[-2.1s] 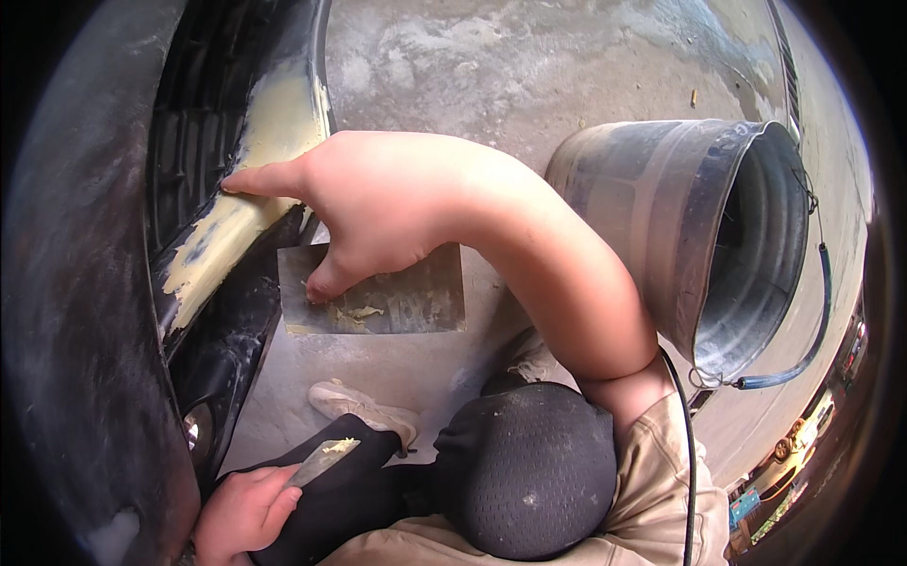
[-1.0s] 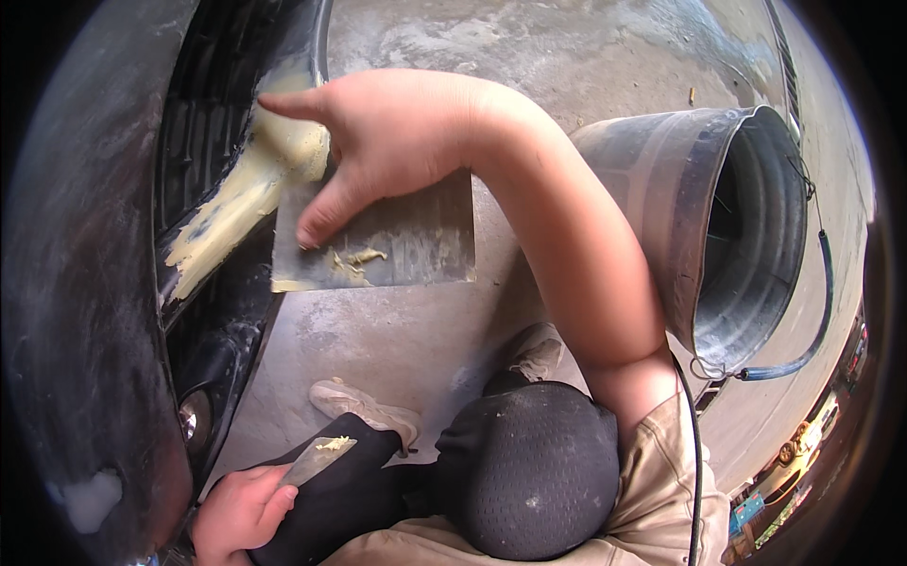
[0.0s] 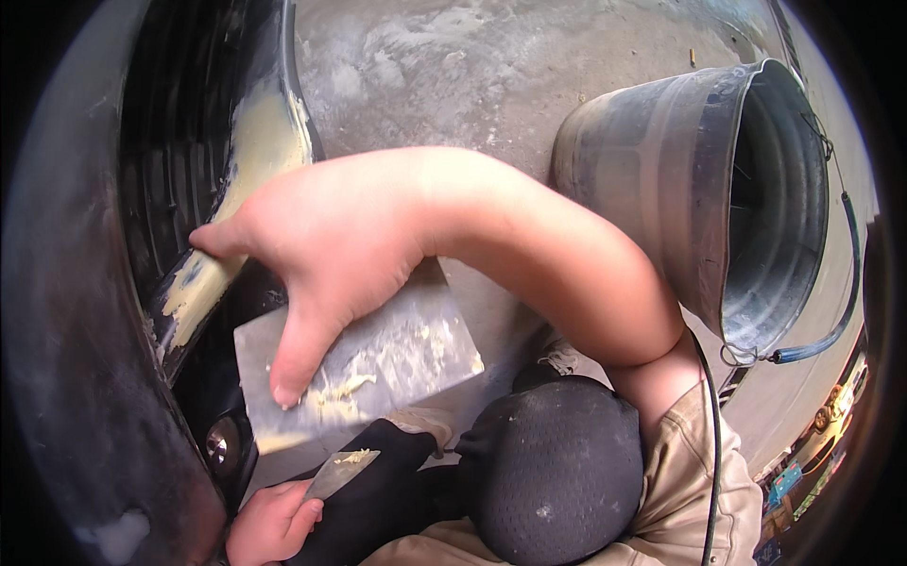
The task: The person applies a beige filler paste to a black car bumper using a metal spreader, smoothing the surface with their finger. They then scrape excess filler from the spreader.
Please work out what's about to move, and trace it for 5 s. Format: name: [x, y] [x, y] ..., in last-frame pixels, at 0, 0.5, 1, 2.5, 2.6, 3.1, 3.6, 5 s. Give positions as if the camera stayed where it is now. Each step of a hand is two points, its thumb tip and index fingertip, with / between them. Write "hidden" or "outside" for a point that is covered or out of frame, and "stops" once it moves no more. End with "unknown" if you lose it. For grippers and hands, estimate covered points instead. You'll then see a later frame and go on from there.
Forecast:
rectangular metal spreader: [359, 359] [362, 392] [376, 326] [328, 341] [327, 344] [316, 410] [306, 371] [387, 287]
right hand: [301, 387]/[234, 244] [337, 398]/[228, 225] [352, 333]/[280, 186] [328, 349]/[294, 186] [318, 351]/[295, 186] [309, 414]/[253, 248] [306, 385]/[264, 217] [359, 274]/[310, 125]

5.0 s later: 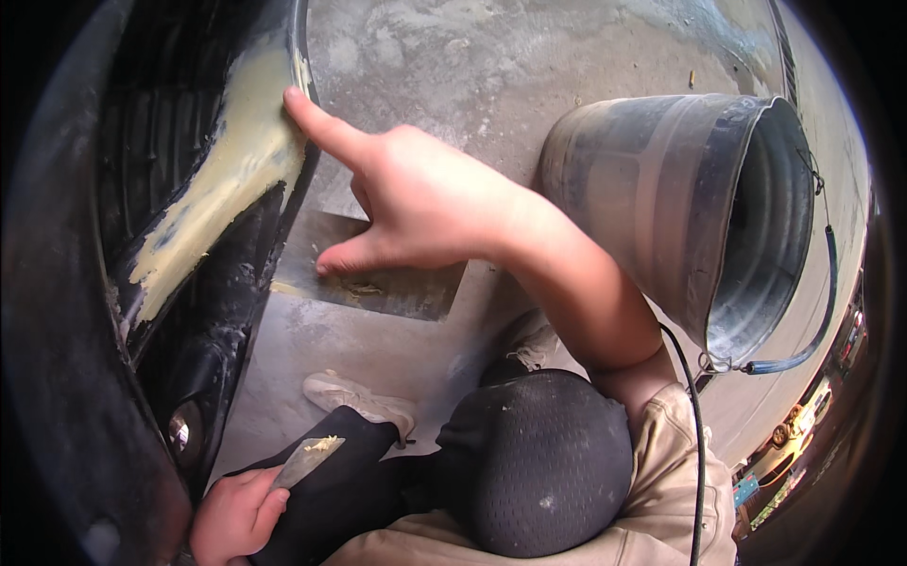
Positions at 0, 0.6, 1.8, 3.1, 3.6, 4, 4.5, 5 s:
rectangular metal spreader: [371, 269] [383, 275] [360, 307] hidden hidden hidden hidden hidden
putty knife with handle: [306, 460] [308, 459] [325, 476] hidden hidden hidden hidden hidden
left hand: [283, 496]/[281, 503] [285, 493]/[282, 502] [301, 505]/[295, 513] unknown
right hand: [342, 253]/[310, 88] [350, 262]/[306, 96] [344, 299]/[326, 166] unknown

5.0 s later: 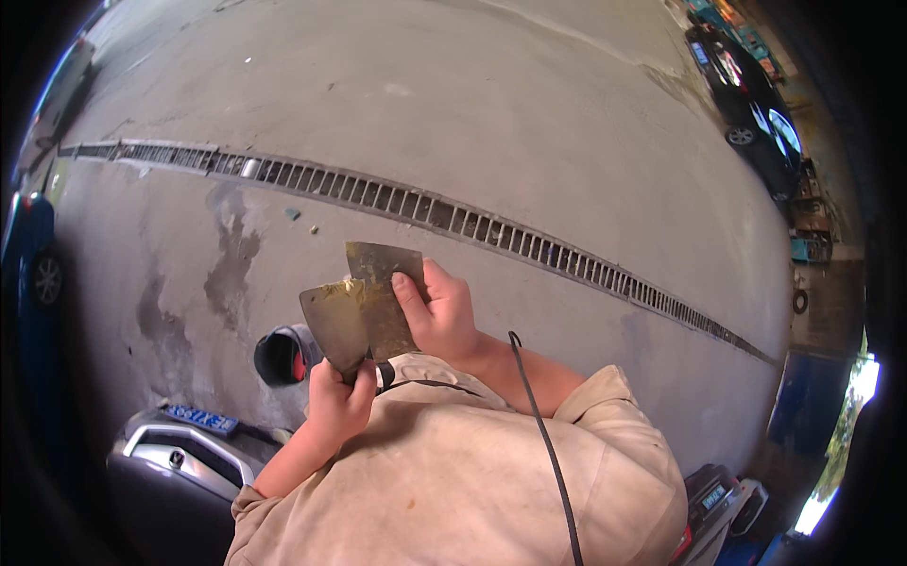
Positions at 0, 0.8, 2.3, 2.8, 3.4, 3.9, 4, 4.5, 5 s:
rectangular metal spreader: [385, 297] [313, 108] [460, 93] [451, 91] [452, 89] [502, 60] [490, 59] [482, 67] [493, 82]
putty knife with handle: [337, 325] [300, 167] [430, 83] [434, 94] [458, 104] [483, 115] [506, 118] [506, 103] [427, 78]
left hand: [367, 361]/[369, 363] [315, 166]/[318, 168] [449, 112]/[445, 107] [456, 133]/[448, 127] [464, 141]/[448, 121] [466, 121]/[481, 146] [483, 118]/[498, 149] [478, 99]/[500, 127] [438, 100]/[441, 106]
right hand: [396, 276]/[408, 287] [320, 90]/[338, 101] [486, 113]/[466, 88] [474, 114]/[461, 85] [464, 97]/[457, 65] [508, 38]/[484, 43] [495, 35]/[460, 45] [494, 65]/[450, 79] [497, 85]/[492, 73]

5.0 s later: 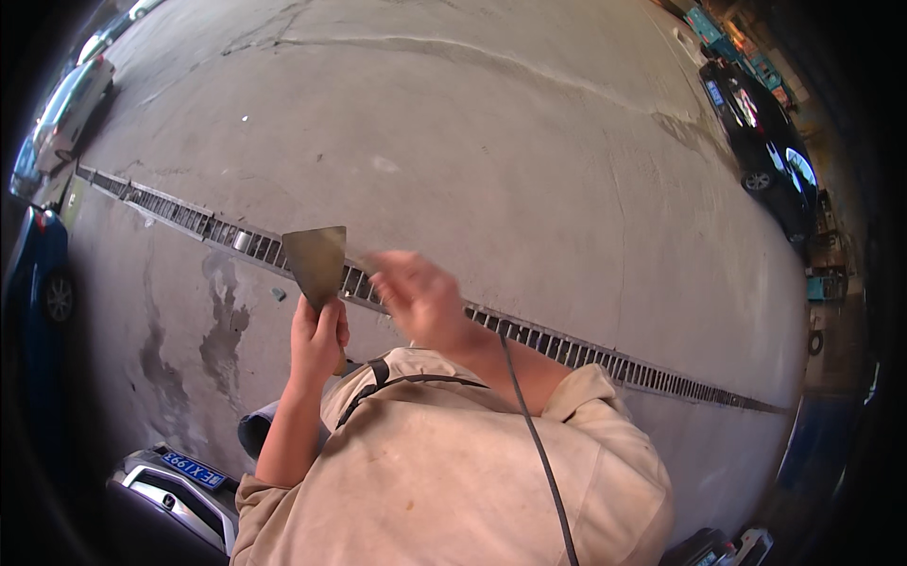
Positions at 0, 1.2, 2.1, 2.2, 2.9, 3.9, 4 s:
rectangular metal spreader: [377, 280] [399, 254] [373, 293] [370, 290] [362, 282] [413, 256] [412, 264]
putty knife with handle: [316, 263] [359, 327] stops
left hand: [327, 294]/[334, 297] [343, 355]/[362, 359] [345, 349]/[352, 363] [346, 350]/[350, 369] [355, 349]/[354, 360] [346, 346]/[348, 366] [347, 348]/[352, 370]
right hand: [383, 283]/[377, 266] [413, 265]/[403, 230] [375, 304]/[352, 280] [372, 304]/[351, 280] [376, 310]/[367, 292] [413, 261]/[427, 284] [409, 274]/[412, 278]

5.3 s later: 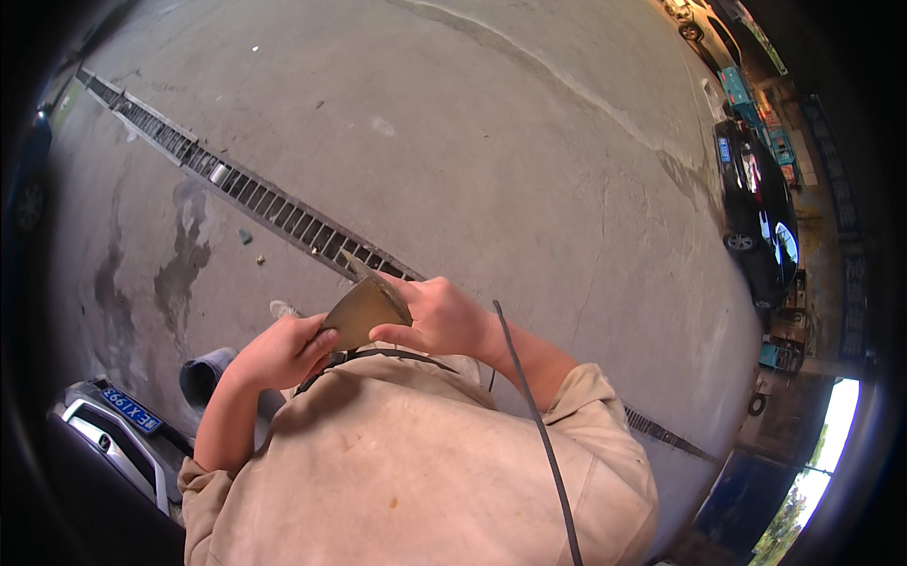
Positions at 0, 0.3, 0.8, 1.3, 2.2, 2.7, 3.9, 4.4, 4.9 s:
rectangular metal spreader: [374, 280] [363, 280] [403, 277] [384, 287] [388, 271] [385, 226] [334, 376] [317, 372] [437, 253]
putty knife with handle: [363, 311] [358, 305] [315, 275] [336, 329] [304, 281] [298, 284] [264, 398] [274, 424] [263, 311]
left hand: [335, 334]/[327, 349] [325, 323]/[320, 338] [300, 309]/[321, 313] [360, 351]/[355, 358] [318, 327]/[321, 321] [314, 327]/[311, 321] [335, 372]/[344, 343] [334, 374]/[348, 358] [265, 351]/[292, 349]
right hand: [373, 344]/[367, 263] [376, 337]/[372, 268] [420, 260]/[409, 273] [387, 284]/[387, 271] [387, 280]/[374, 251] [392, 235]/[386, 215] [334, 349]/[325, 341] [319, 358]/[304, 328] [455, 262]/[457, 219]

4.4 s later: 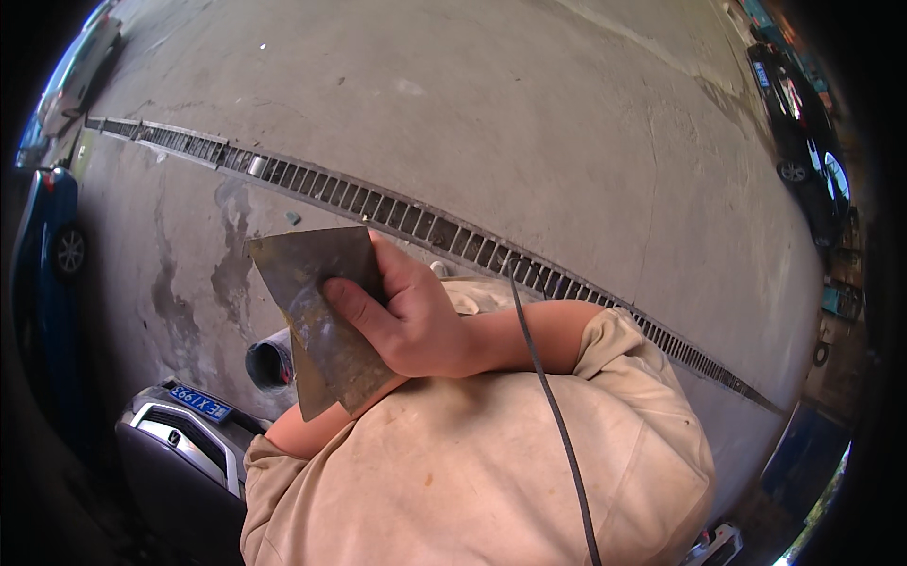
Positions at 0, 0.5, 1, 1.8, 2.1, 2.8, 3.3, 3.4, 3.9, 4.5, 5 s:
rectangular metal spreader: [332, 308] [440, 160] [341, 271] [403, 213] [368, 223] [329, 252] [378, 209] [372, 198] [369, 251] [353, 258] [334, 267]
putty knife with handle: [312, 379] [292, 266] [361, 295] [276, 250] [310, 262] [323, 272] [322, 255] [336, 265] [345, 280] [313, 239] [299, 260]
left hand: [371, 321]/[386, 304] [298, 306]/[327, 301] [344, 319]/[367, 332] [273, 288]/[303, 278] [316, 296]/[336, 303] [332, 294]/[346, 297] [323, 292]/[337, 296] [330, 299]/[345, 302] [326, 310]/[343, 316] [334, 270]/[336, 273] [309, 293]/[281, 257]
right hand: [331, 292]/[315, 265] [460, 165]/[456, 123] [370, 265]/[334, 254] [400, 215]/[394, 196] [371, 207]/[371, 206] [373, 249]/[335, 240] [394, 216]/[379, 201] [386, 207]/[373, 189] [402, 269]/[367, 251] [379, 217]/[369, 201] [355, 257]/[331, 256]

